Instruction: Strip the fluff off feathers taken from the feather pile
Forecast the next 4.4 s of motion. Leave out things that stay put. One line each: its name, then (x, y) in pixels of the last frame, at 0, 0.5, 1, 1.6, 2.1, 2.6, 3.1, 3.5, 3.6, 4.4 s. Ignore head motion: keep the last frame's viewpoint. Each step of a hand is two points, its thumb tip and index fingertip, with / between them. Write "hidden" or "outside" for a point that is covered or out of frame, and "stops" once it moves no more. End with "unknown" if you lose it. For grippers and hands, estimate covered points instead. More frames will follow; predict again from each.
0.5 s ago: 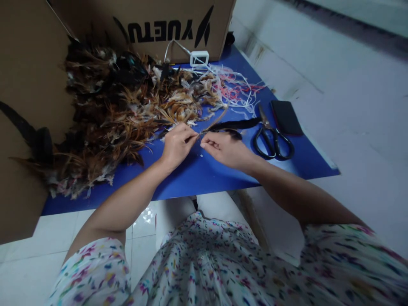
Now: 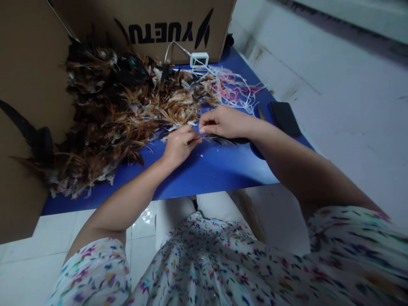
black and brown feather bunch: (223, 139) (217, 112) (213, 107) (211, 99) (207, 100) (208, 100) (206, 106) (209, 112) (209, 112) (205, 123)
left hand: (201, 138)/(201, 141) (198, 132)/(193, 134) (194, 131)/(190, 135) (195, 130)/(195, 131) (199, 130)/(192, 132) (195, 129)/(193, 133) (199, 126)/(191, 131) (197, 124)/(189, 130) (197, 124)/(188, 131) (204, 130)/(194, 135)
right hand: (199, 132)/(202, 134) (194, 136)/(202, 136) (193, 130)/(194, 132) (199, 126)/(203, 127) (194, 129)/(203, 130) (195, 129)/(204, 130) (194, 134)/(203, 132) (194, 135)/(203, 134) (194, 135)/(203, 134) (199, 140)/(201, 138)

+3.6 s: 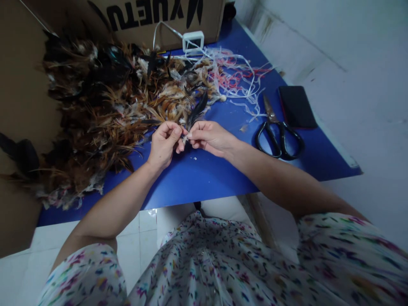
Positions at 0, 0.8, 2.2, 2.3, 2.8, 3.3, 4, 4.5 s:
black and brown feather bunch: (198, 110) (195, 123) (195, 140) (196, 142) (196, 133) (200, 124) stops
left hand: (182, 127)/(177, 132) (192, 133)/(184, 137) (200, 146)/(190, 144) (200, 146)/(191, 144) (194, 138)/(185, 137) stops
right hand: (183, 138)/(193, 135) (190, 141)/(191, 140) (186, 136)/(189, 135) (186, 136)/(189, 133) (199, 120)/(197, 118) (194, 139)/(186, 139) (195, 136)/(194, 138) (193, 141)/(191, 142)

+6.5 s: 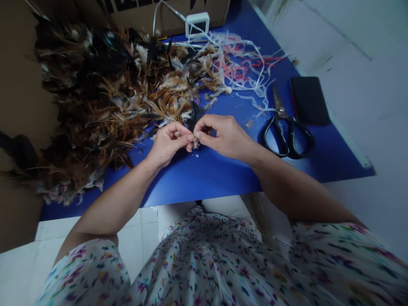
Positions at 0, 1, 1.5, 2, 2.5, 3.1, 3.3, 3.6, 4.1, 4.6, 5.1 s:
black and brown feather bunch: (195, 116) (193, 115) (203, 132) (204, 134) (213, 149) (213, 148) (212, 150) (213, 150) (211, 146) (212, 141) (212, 140)
left hand: (198, 138)/(188, 137) (198, 139)/(186, 134) (197, 137)/(183, 132) (194, 133)/(181, 132) (190, 134)/(186, 134) (189, 135)/(188, 133) (189, 134)/(188, 133) (189, 134)/(188, 132) (191, 131)/(182, 129) (191, 128)/(179, 127) (188, 128)/(177, 125)
right hand: (196, 134)/(196, 138) (198, 136)/(193, 139) (199, 137)/(191, 133) (195, 136)/(191, 134) (190, 136)/(191, 135) (187, 133)/(193, 136) (190, 133)/(194, 137) (192, 132)/(194, 137) (193, 130)/(195, 134) (197, 129)/(199, 131) (198, 128)/(201, 129)

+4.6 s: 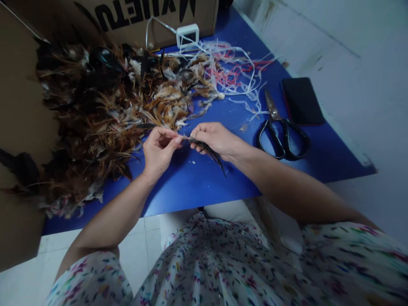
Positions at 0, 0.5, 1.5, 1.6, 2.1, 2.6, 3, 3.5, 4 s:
black and brown feather bunch: (207, 149) (207, 147) (210, 149) (211, 151) (189, 104) (160, 101) (161, 98) (111, 92) outside
left hand: (185, 138)/(173, 137) (182, 137)/(172, 135) (187, 146)/(191, 141) (187, 146)/(191, 143) (178, 134)/(178, 136) (163, 124)/(168, 129) (165, 126)/(170, 132) (118, 145)/(130, 146) (8, 220)/(10, 214)
right hand: (191, 136)/(193, 140) (193, 135)/(195, 137) (191, 141)/(192, 143) (191, 142)/(191, 144) (194, 130)/(197, 130) (190, 138)/(191, 139) stops

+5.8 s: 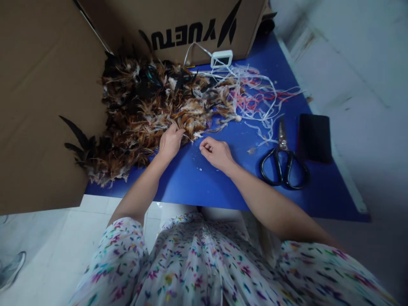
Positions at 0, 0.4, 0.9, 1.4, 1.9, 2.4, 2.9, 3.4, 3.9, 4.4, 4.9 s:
small brown feather bunch: hidden hidden (193, 138) (197, 142) (198, 145) (198, 151) (198, 153) stops
short white string piece: hidden hidden hidden (198, 137) (198, 141) hidden hidden hidden hidden (200, 144) (201, 145)
left hand: (181, 135)/(185, 132) (181, 134)/(183, 135) (188, 136)/(192, 138) (195, 139)/(195, 140) (195, 140)/(195, 142) (197, 143)/(196, 145) (196, 143)/(196, 147) (195, 144)/(196, 148) (196, 144)/(196, 148) (196, 143)/(196, 147) (199, 144)/(200, 146)
right hand: (202, 148)/(200, 150) (202, 147)/(201, 148) (197, 140)/(198, 135) (199, 140)/(198, 141) (202, 139)/(201, 139) (201, 142)/(201, 144) stops

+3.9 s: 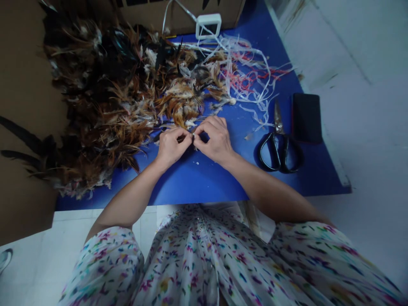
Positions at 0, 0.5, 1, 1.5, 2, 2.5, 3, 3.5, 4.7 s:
small brown feather bunch: (190, 147) (190, 146) (190, 148) (188, 150) (184, 149) (185, 152) (193, 151) (179, 129) (177, 127)
short white string piece: hidden (193, 134) (194, 136) (198, 133) (210, 124) (214, 130) (214, 130) (214, 130) hidden
left hand: (189, 135)/(189, 140) (189, 134)/(189, 139) (192, 135)/(193, 137) (194, 131)/(193, 141) (181, 125)/(180, 132) (186, 131)/(185, 132) (195, 156)/(199, 147) (178, 129)/(182, 127) (172, 99)/(173, 97)
right hand: (197, 134)/(197, 137) (199, 133)/(199, 136) (198, 134)/(199, 136) (203, 130)/(203, 131) (216, 118)/(217, 119) (221, 115)/(220, 111) (224, 116)/(222, 110) (222, 117)/(219, 114) (215, 121)/(210, 119)

